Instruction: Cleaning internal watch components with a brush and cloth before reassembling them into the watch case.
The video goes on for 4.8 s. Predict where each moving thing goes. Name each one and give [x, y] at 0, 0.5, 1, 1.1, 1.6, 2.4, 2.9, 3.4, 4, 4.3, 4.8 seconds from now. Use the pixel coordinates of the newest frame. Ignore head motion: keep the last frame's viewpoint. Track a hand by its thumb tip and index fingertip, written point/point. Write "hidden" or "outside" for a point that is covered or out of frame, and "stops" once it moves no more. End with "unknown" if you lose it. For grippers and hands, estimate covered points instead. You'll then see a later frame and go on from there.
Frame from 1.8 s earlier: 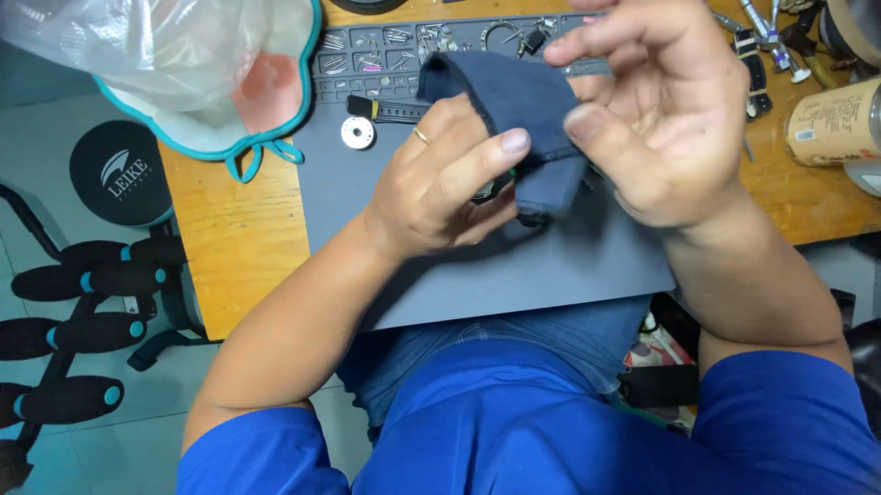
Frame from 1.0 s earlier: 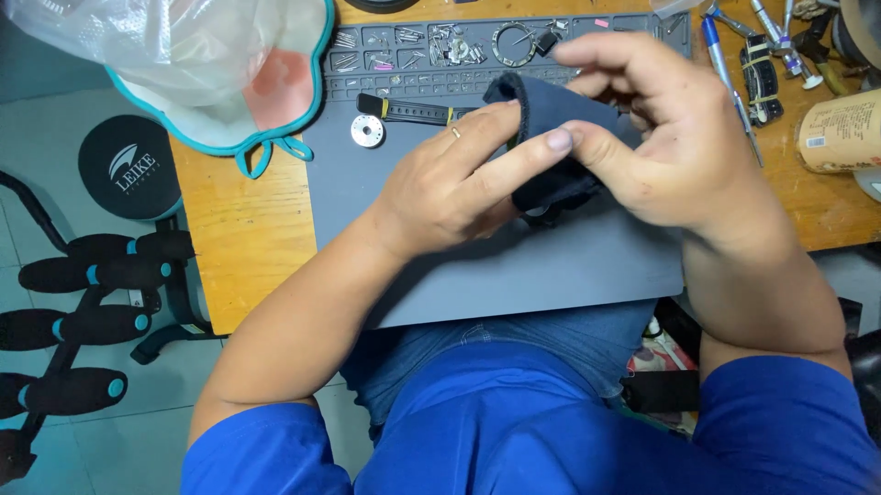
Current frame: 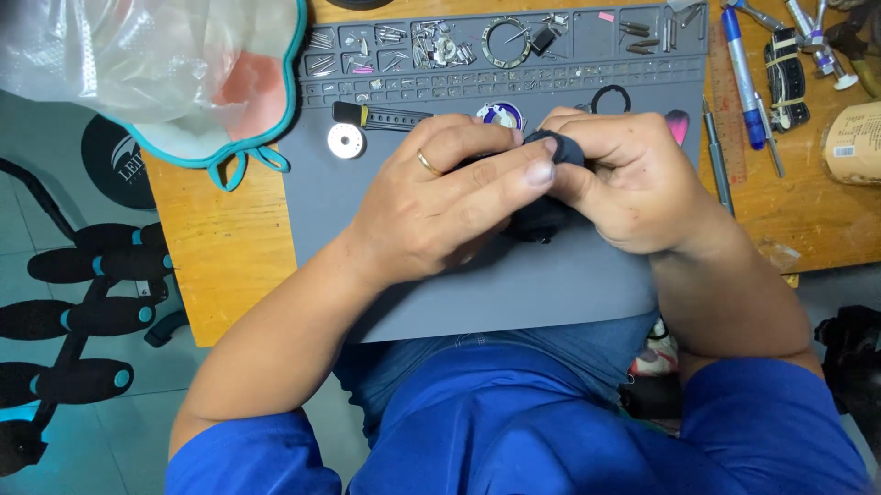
dark blue cleaning cloth: [551, 172] [552, 174] [556, 168] [556, 168] [561, 174] [561, 171] [558, 169] [559, 168] [561, 180] [566, 171] [573, 159]
left hand: [510, 189]/[545, 169] [515, 192]/[548, 166] [515, 194]/[553, 175] [516, 191]/[552, 173] [523, 196]/[537, 154] [509, 183]/[543, 163] [502, 181]/[534, 152] [528, 199]/[534, 149] [535, 208]/[518, 132] [513, 183]/[544, 153] [519, 190]/[544, 154]
right hand: [539, 174]/[555, 191] [532, 184]/[544, 187] [528, 193]/[547, 185] [531, 187]/[541, 186] [541, 166]/[537, 180] [519, 200]/[532, 191] [515, 196]/[520, 179] [513, 194]/[524, 185] [542, 164]/[522, 176] [518, 200]/[534, 191] [534, 173]/[546, 188]

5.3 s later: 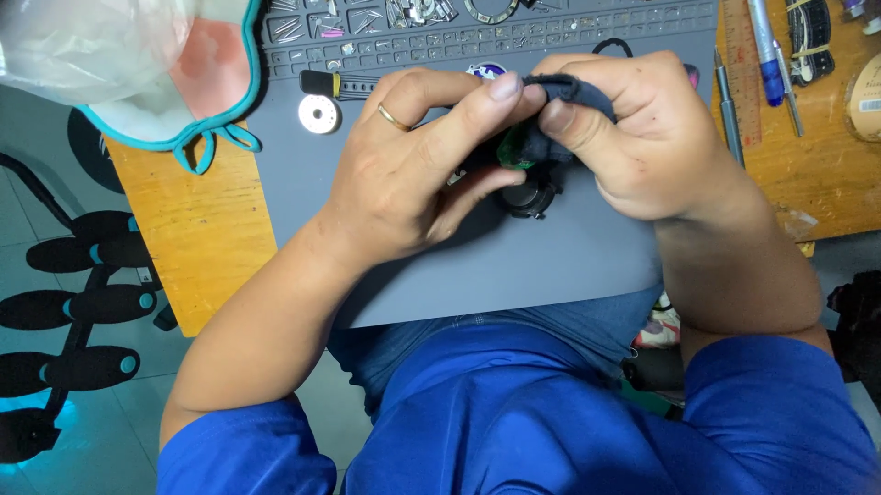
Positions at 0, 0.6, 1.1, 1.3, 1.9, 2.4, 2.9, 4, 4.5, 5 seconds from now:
dark blue cleaning cloth: [567, 117] [563, 127] [573, 118] [573, 120] [569, 132] [552, 124] [573, 93] [467, 110] [663, 82] hidden
round green circuit board: [515, 144] [508, 158] [517, 136] [511, 137] [514, 142] [492, 123] [464, 84] hidden [475, 132] [486, 145]
left hand: [521, 170]/[506, 88] [509, 169]/[518, 115] [513, 173]/[490, 86] [513, 171]/[482, 82] [515, 181]/[512, 94] [490, 161]/[502, 78] [458, 118]/[475, 43] [430, 112]/[470, 60] [442, 140]/[508, 101] [456, 147]/[521, 126]
right hand: [535, 107]/[537, 135] [511, 164]/[523, 156] [528, 175]/[514, 131] [539, 153]/[514, 128] [545, 147]/[542, 144] [547, 121]/[541, 129] [580, 80]/[572, 70] [506, 170]/[465, 120] [799, 3]/outside unknown

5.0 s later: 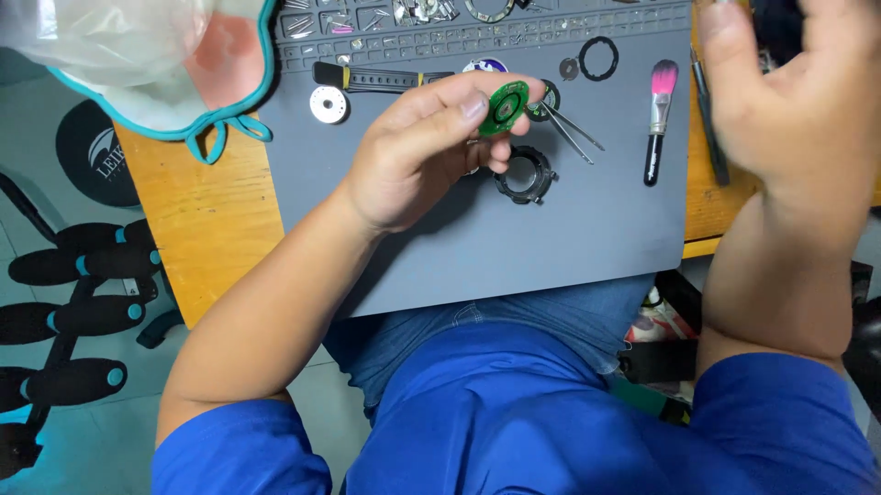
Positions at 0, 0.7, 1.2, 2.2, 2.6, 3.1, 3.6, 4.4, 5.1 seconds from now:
round green circuit board: [504, 107] [535, 113] [530, 113] [520, 124] [529, 118] [539, 113] [542, 120] [546, 124] [546, 127]
white watch movement module: hidden hidden hidden [467, 144] [486, 119] [516, 122] [527, 127] [536, 132] [536, 130]
left hand: [479, 105]/[535, 92] [518, 127]/[543, 100] [521, 123]/[541, 103] [455, 156]/[442, 129] [477, 136]/[482, 93] [518, 142]/[515, 83] [531, 145]/[528, 85] [534, 160]/[539, 90] [532, 152]/[540, 88]

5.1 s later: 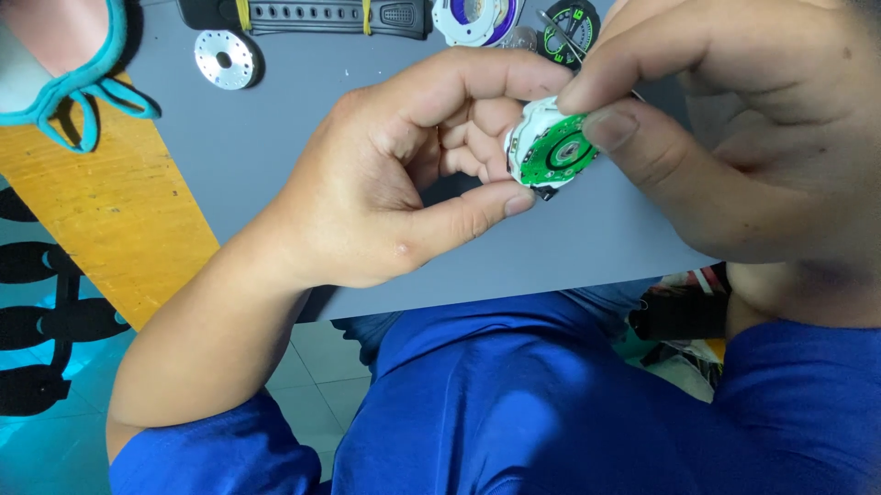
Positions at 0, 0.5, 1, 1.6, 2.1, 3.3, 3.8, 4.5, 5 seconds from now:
round green circuit board: [562, 150] [562, 153] [556, 149] [558, 163] [547, 179] [553, 182] [549, 174] [550, 188] [555, 194]
white watch movement module: [546, 140] [547, 142] [537, 140] [536, 162] [524, 178] [540, 177] [537, 171] [538, 182] [542, 187]
left hand: [532, 201]/[555, 87] [534, 200]/[556, 84] [536, 191]/[544, 79] [505, 193]/[549, 122] [496, 200]/[539, 136] [532, 208]/[550, 146] [527, 202]/[542, 132] [530, 208]/[545, 139] [535, 214]/[553, 148]
right hand: [600, 85]/[581, 73] [596, 80]/[580, 68] [587, 88]/[577, 83] [592, 124]/[604, 119] [578, 140]/[598, 143] [589, 151]/[584, 145] [594, 155]/[584, 121] [590, 164]/[586, 128] [596, 169]/[589, 143]

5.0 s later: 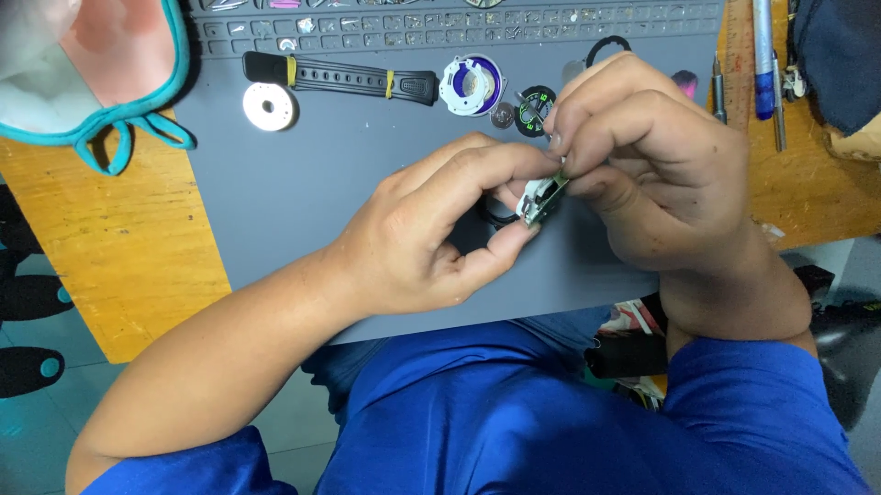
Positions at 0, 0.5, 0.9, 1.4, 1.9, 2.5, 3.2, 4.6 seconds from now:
round green circuit board: [548, 201] [557, 207] [555, 211] [562, 213] [556, 210] [553, 209] [548, 206] [552, 192]
left hand: [530, 220]/[546, 169] [535, 226]/[547, 173] [531, 225]/[550, 176] [533, 229]/[546, 169] [529, 228]/[553, 170] [526, 225]/[552, 174] [525, 216]/[548, 173] [543, 232]/[547, 152]
right hand: [577, 180]/[568, 168] [580, 186]/[572, 179] [583, 188]/[578, 180] [593, 186]/[578, 180] [585, 186]/[583, 183] [588, 187]/[578, 177] [583, 183]/[576, 174] [566, 157]/[580, 153]

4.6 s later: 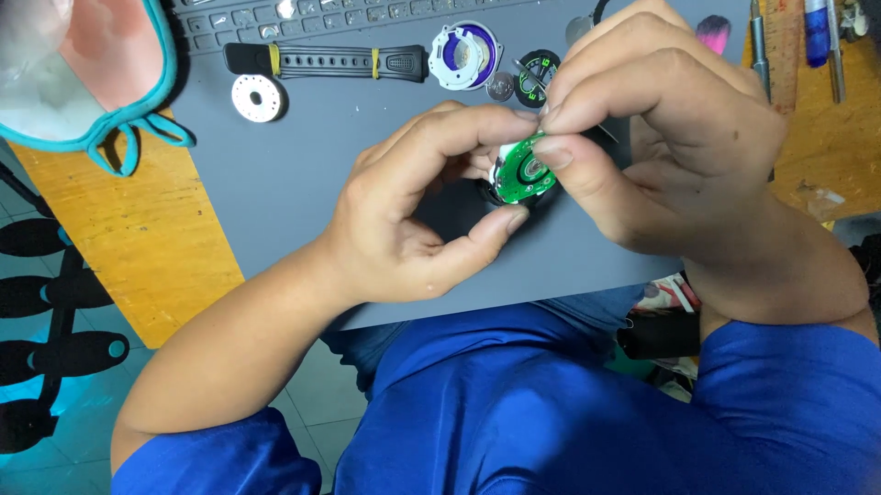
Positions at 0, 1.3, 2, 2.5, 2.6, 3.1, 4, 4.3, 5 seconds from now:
round green circuit board: [527, 168] [485, 143] [484, 161] [494, 165] [495, 165] [500, 165] [470, 138] [468, 129] [476, 128]
white watch movement module: [518, 165] [482, 138] [480, 149] [491, 159] [492, 160] [498, 159] [464, 126] [465, 121] [473, 126]
left hand: [522, 213]/[519, 123] [478, 150]/[445, 73] [478, 161]/[463, 152] [491, 170]/[477, 159] [491, 172]/[480, 158] [493, 175]/[483, 165] [461, 129]/[448, 135] [463, 132]/[456, 141] [398, 88]/[417, 108]
right hand: [540, 127]/[557, 121] [468, 160]/[515, 104] [491, 167]/[517, 141] [522, 144]/[516, 126] [521, 146]/[514, 127] [518, 148]/[518, 127] [463, 159]/[481, 97] [467, 147]/[492, 80] [459, 155]/[508, 80]

